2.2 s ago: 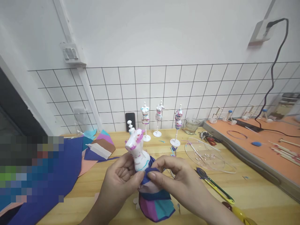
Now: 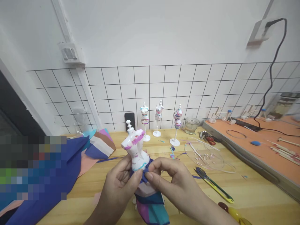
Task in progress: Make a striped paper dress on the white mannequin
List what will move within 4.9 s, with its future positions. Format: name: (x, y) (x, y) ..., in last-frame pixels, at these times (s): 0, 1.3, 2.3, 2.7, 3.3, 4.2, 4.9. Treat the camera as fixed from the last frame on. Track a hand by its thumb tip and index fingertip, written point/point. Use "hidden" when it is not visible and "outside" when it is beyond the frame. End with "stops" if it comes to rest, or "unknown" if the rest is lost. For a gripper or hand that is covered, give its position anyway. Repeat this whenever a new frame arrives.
white mannequin with striped paper dress: (144, 175) (146, 177) (134, 173) (132, 173) (133, 171) (149, 183) (149, 183)
left hand: (145, 167)/(144, 149) (146, 169)/(147, 152) (131, 152)/(136, 155) (132, 153)/(135, 156) (131, 152)/(135, 144) (142, 164)/(152, 151) (146, 171)/(147, 151)
right hand: (146, 173)/(148, 181) (145, 170)/(159, 170) (149, 186)/(137, 181) (150, 194)/(139, 184) (142, 200)/(135, 196) (149, 170)/(141, 163) (151, 170)/(141, 155)

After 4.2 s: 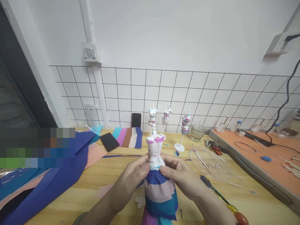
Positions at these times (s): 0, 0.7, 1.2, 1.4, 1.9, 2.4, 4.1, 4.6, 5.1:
white mannequin with striped paper dress: (158, 181) (158, 181) (154, 180) (156, 180) (156, 180) (155, 181) (164, 170) (159, 175) (162, 175)
left hand: (153, 162)/(162, 151) (156, 169)/(157, 151) (156, 166)/(151, 152) (154, 160)/(154, 153) (153, 164)/(152, 164) (154, 164)/(150, 167) (144, 158)/(149, 158) (149, 153)/(151, 169) (151, 157)/(152, 168)
right hand: (159, 169)/(150, 162) (161, 169)/(151, 154) (156, 170)/(149, 156) (158, 170)/(150, 156) (159, 165)/(149, 157) (158, 167)/(149, 161) (170, 151)/(160, 146) (158, 157)/(153, 162) (158, 157)/(153, 163)

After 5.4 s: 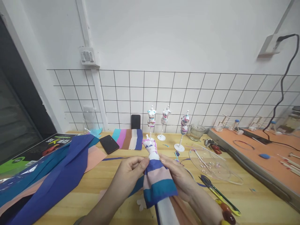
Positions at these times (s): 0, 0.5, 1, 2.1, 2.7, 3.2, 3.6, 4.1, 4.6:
white mannequin with striped paper dress: (158, 178) (156, 180) (154, 179) (145, 172) (138, 167) (135, 169) (138, 172) (138, 173) (150, 179)
left hand: (151, 157)/(154, 167) (153, 166)/(158, 157) (152, 162)/(157, 156) (142, 152)/(147, 150) (134, 147)/(137, 149) (130, 144)/(135, 148) (136, 147)/(136, 151) (138, 148)/(138, 152) (151, 161)/(153, 158)
right hand: (159, 158)/(153, 156) (160, 165)/(154, 145) (160, 162)/(152, 148) (159, 155)/(153, 148) (155, 191)/(145, 184) (151, 201)/(142, 204) (154, 199)/(142, 193) (159, 168)/(153, 167) (154, 164)/(147, 160)

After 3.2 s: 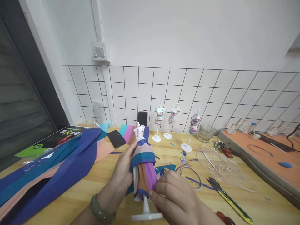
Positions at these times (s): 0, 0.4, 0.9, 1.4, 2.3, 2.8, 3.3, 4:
white mannequin with striped paper dress: (143, 164) (146, 167) (146, 168) (158, 174) (188, 178) (183, 187) (162, 182) (156, 175)
left hand: (139, 139)/(143, 144) (144, 143)/(144, 147) (146, 144)/(146, 147) (159, 157)/(161, 155) (164, 162)/(163, 161) (171, 170)/(172, 166) (162, 161)/(159, 157) (153, 148)/(153, 154)
right hand: (159, 196)/(150, 197) (162, 194)/(150, 187) (167, 165)/(162, 163) (163, 161)/(155, 157) (171, 153)/(158, 165) unknown

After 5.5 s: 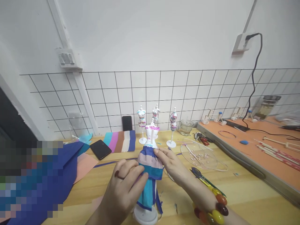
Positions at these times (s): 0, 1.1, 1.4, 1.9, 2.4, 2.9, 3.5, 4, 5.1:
white mannequin with striped paper dress: (150, 167) (151, 162) (150, 164) (150, 166) (150, 167) (150, 167) (138, 159) (127, 162) (136, 180)
left hand: (141, 178)/(149, 176) (143, 180)/(150, 179) (147, 180)/(152, 168) (134, 177)/(147, 167) (136, 178)/(149, 167) (129, 175)/(143, 159) (135, 169)/(133, 149) (133, 157)/(125, 148) (138, 159)/(138, 156)
right hand: (153, 149)/(153, 159) (155, 147)/(154, 155) (153, 151)/(149, 156) (152, 153)/(148, 155) (151, 154)/(145, 154) (153, 152)/(149, 156) (149, 165)/(139, 154) (140, 180)/(129, 168) (140, 167)/(136, 162)

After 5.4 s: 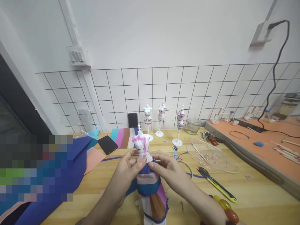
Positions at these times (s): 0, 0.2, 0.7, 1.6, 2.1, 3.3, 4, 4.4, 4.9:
white mannequin with striped paper dress: (148, 176) (149, 173) (148, 173) (159, 163) (159, 162) (120, 145) (119, 150) (119, 150) (121, 157)
left hand: (147, 156)/(145, 151) (140, 150)/(140, 149) (145, 157)/(143, 155) (150, 170)/(155, 165) (147, 171)/(156, 168) (118, 143)/(118, 139) (119, 146)/(115, 138) (119, 144)/(116, 137) (118, 139)/(120, 137)
right hand: (148, 163)/(143, 159) (151, 157)/(144, 157) (152, 157)/(145, 154) (164, 144)/(159, 151) (164, 143)/(161, 152) (158, 149)/(153, 144) (158, 148)/(154, 145) (156, 149)/(153, 147) (147, 160)/(145, 159)

